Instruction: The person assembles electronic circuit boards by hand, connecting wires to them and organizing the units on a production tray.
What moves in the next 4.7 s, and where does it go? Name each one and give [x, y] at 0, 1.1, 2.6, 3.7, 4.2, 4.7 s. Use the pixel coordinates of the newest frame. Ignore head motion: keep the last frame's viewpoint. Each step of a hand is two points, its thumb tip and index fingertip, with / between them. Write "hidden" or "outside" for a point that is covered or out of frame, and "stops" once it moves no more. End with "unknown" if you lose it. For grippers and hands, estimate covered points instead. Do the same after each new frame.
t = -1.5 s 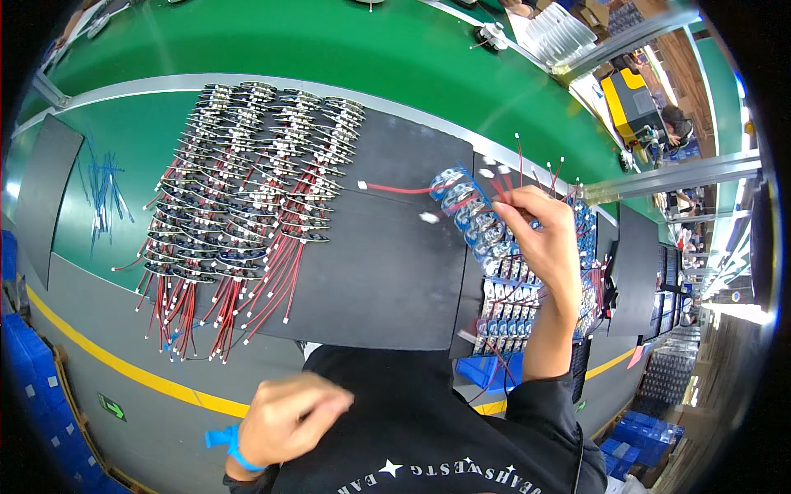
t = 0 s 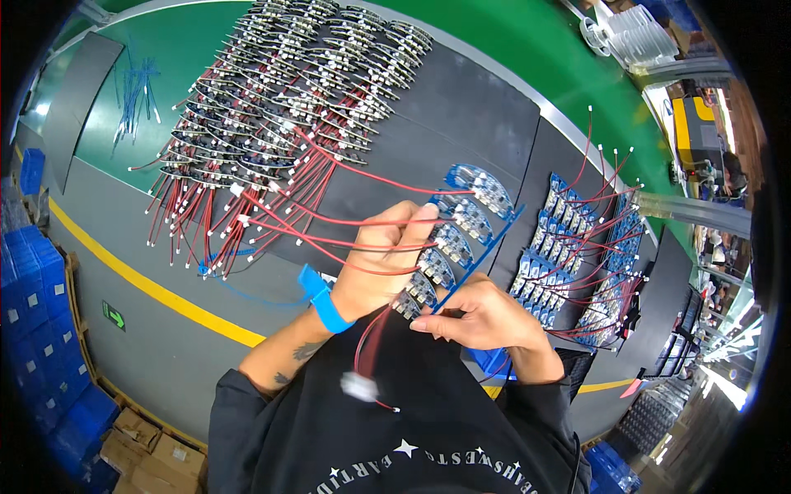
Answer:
set of blue circuit boards with red wires: [447, 247] [436, 254] [447, 194] [423, 227] [431, 231] [410, 240]
single blue circuit board with red wire: [481, 188] [463, 194] [505, 165] stops
thin blue panel edge strip: [476, 263] [467, 271] [504, 214] stops
left hand: [433, 215]/[439, 235] [424, 205]/[448, 231] [452, 166]/[431, 180] [376, 175]/[367, 175] [381, 239]/[379, 234] [378, 259]/[371, 257]
right hand: [419, 325]/[424, 321] [453, 287]/[460, 295] [510, 188]/[522, 174] [448, 243]/[449, 229] [474, 251]/[477, 233] [436, 288]/[442, 271]

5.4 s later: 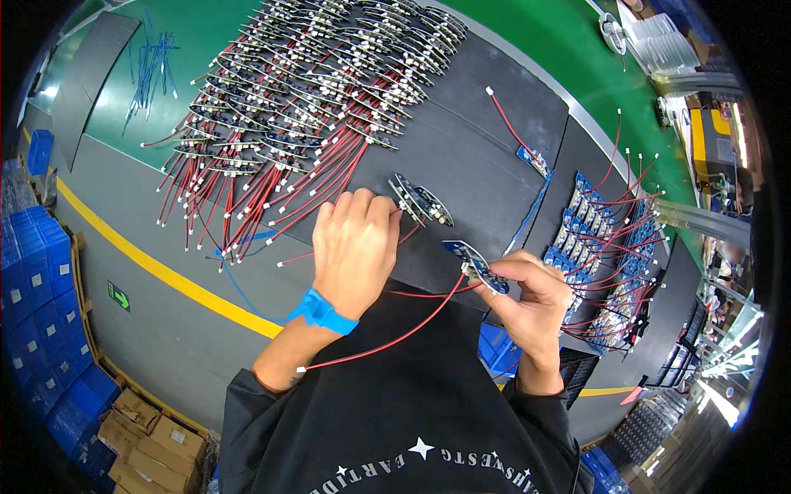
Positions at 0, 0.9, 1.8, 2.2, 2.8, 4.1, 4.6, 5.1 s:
set of blue circuit boards with red wires: [439, 225] [439, 209] [436, 206] [424, 207] [349, 161] stops
single blue circuit board with red wire: [533, 159] [533, 159] [533, 159] [533, 159] [533, 159] [432, 214] [443, 268] [354, 205]
thin blue panel edge strip: [531, 212] [531, 212] [531, 212] [531, 212] [531, 212] [445, 270] [465, 320] [476, 289]
left hand: [391, 215]/[388, 214] [410, 254]/[396, 238] [411, 236]/[406, 227] [402, 236]/[395, 232] [341, 196]/[331, 201] [435, 286]/[435, 277] [415, 290]/[433, 271] [342, 219]/[348, 200]
right hand: [476, 287]/[488, 270] [443, 243]/[449, 227] [465, 206]/[465, 186] [456, 216]/[452, 197] [405, 163]/[386, 143] [456, 254]/[450, 234] [463, 268]/[464, 272] [477, 221]/[465, 230]

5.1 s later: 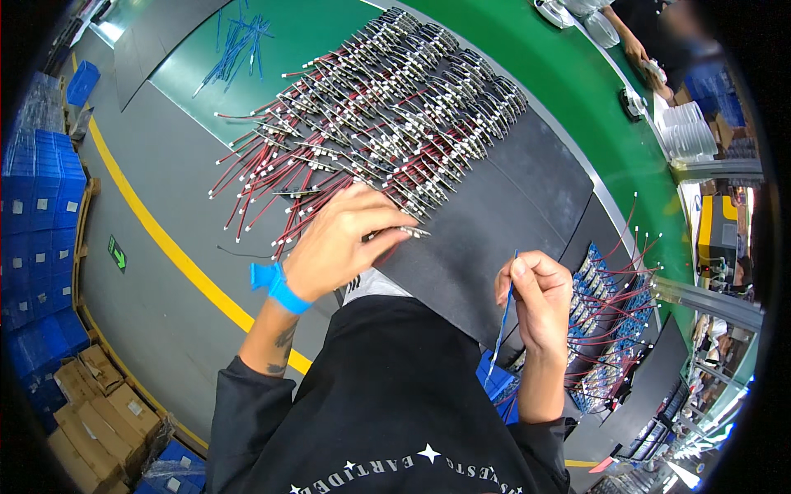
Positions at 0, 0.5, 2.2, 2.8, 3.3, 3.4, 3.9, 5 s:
single blue circuit board with red wire: [405, 231] [399, 215] hidden hidden hidden hidden hidden hidden
thin blue panel edge strip: [503, 319] [463, 277] hidden hidden hidden hidden hidden hidden
row of blue circuit boards with red wires: [559, 337] [559, 337] [559, 337] [559, 337] [548, 357] [539, 358] [507, 294] [504, 304]
row of blue circuit boards with red wires: [547, 362] [547, 362] [547, 362] [547, 362] [529, 393] [532, 398] [539, 314] [527, 333]
thin blue panel edge strip: hidden hidden hidden [574, 318] hidden hidden hidden [503, 272]
left hand: [399, 239]/[409, 224] [390, 230]/[402, 203] [456, 365]/[458, 360] [534, 331]/[543, 307] [559, 320]/[539, 358] [553, 336]/[532, 357] [496, 281]/[496, 283] [498, 269]/[504, 288]
right hand: [513, 263]/[501, 270] [525, 214]/[514, 210] outside/[351, 485] [591, 420]/[592, 415] [548, 393]/[559, 381] [562, 389]/[576, 370] [556, 318]/[538, 313] [561, 332]/[543, 326]

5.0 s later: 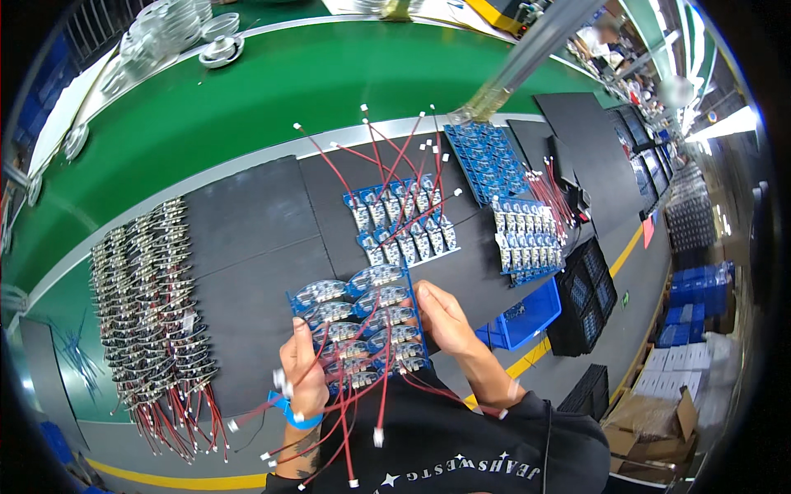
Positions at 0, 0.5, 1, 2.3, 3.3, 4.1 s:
row of blue circuit boards with red wires: [334, 336] [343, 343] [334, 345] [276, 398] [303, 381] [290, 373]
row of blue circuit boards with red wires: [389, 321] [401, 325] [495, 250] [418, 268] stops
thin blue panel edge strip: [298, 324] [312, 326] [305, 343] [235, 382] [270, 347] [248, 340]
left hand: [296, 324]/[328, 319] [302, 310]/[341, 304] [290, 318]/[320, 313] [253, 397]/[257, 384] [280, 367]/[291, 358] [268, 388]/[290, 374]
right hand: [416, 284]/[397, 297] [419, 286]/[391, 296] [518, 215]/[510, 241] [287, 282]/[276, 261] [305, 360]/[292, 347] [300, 349]/[277, 327]

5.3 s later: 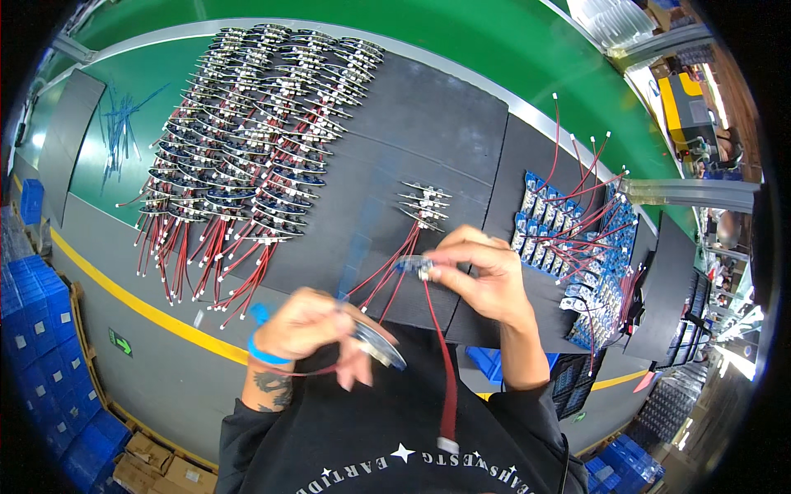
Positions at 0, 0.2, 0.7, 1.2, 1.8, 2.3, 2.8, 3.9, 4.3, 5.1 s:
row of blue circuit boards with red wires: [424, 206] [422, 207] [424, 214] [424, 214] [424, 214] [421, 217] [413, 197] [412, 198] [416, 155] [395, 78]
thin blue panel edge strip: [358, 241] [245, 204] [415, 272] [389, 271] [450, 242] [431, 171] [423, 157] [399, 268] [500, 220] hidden
left hand: [346, 316]/[378, 344] [291, 292]/[329, 283] [419, 363]/[370, 363] [410, 369]/[374, 382] [430, 313]/[389, 325] [409, 254]/[398, 246] [398, 228]/[388, 229] [388, 226]/[380, 227] [396, 185]/[387, 188] [386, 100]/[368, 101]
right hand: [431, 274]/[430, 259] [424, 250]/[425, 230] [442, 344]/[432, 333] [432, 350]/[420, 341] [430, 301]/[428, 267] [444, 192]/[445, 178] [432, 176]/[428, 172] [401, 280]/[378, 301] [485, 248]/[457, 256] [487, 246]/[463, 249]

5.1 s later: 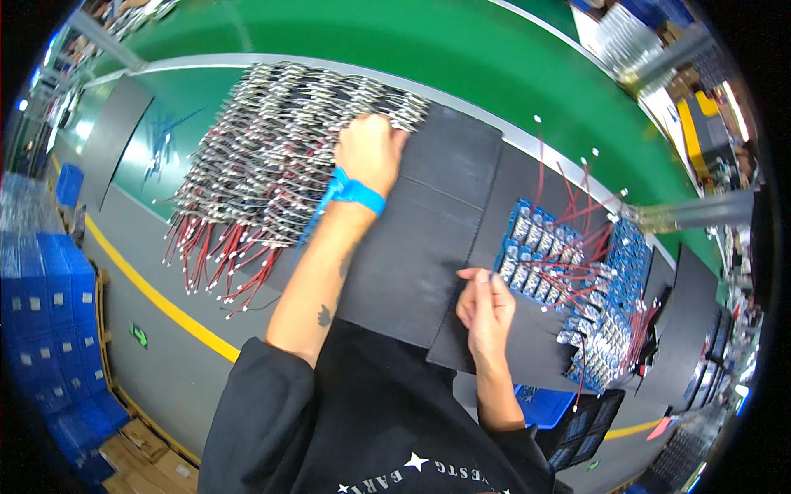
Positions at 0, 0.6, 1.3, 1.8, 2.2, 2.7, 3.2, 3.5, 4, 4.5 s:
row of blue circuit boards with red wires: [583, 315] [583, 315] [583, 315] [583, 315] [603, 334] [635, 356] [473, 294] [454, 277] [451, 287] [441, 291]
left hand: [400, 133]/[385, 134] [344, 351]/[380, 351] [456, 281]/[468, 268] [455, 283]/[467, 283] [462, 299]/[472, 303] [471, 304]/[482, 312] [457, 274]/[470, 282] [432, 255]/[454, 267] [437, 257]/[457, 277] [432, 259]/[447, 276]
right hand: [482, 272]/[460, 274] [320, 234]/[320, 191] [559, 274]/[545, 278] [586, 407]/[587, 390] [602, 332]/[607, 338] [628, 380]/[632, 374] [471, 330]/[474, 338] [435, 355]/[445, 355] [429, 342]/[439, 345] [440, 337]/[445, 344]

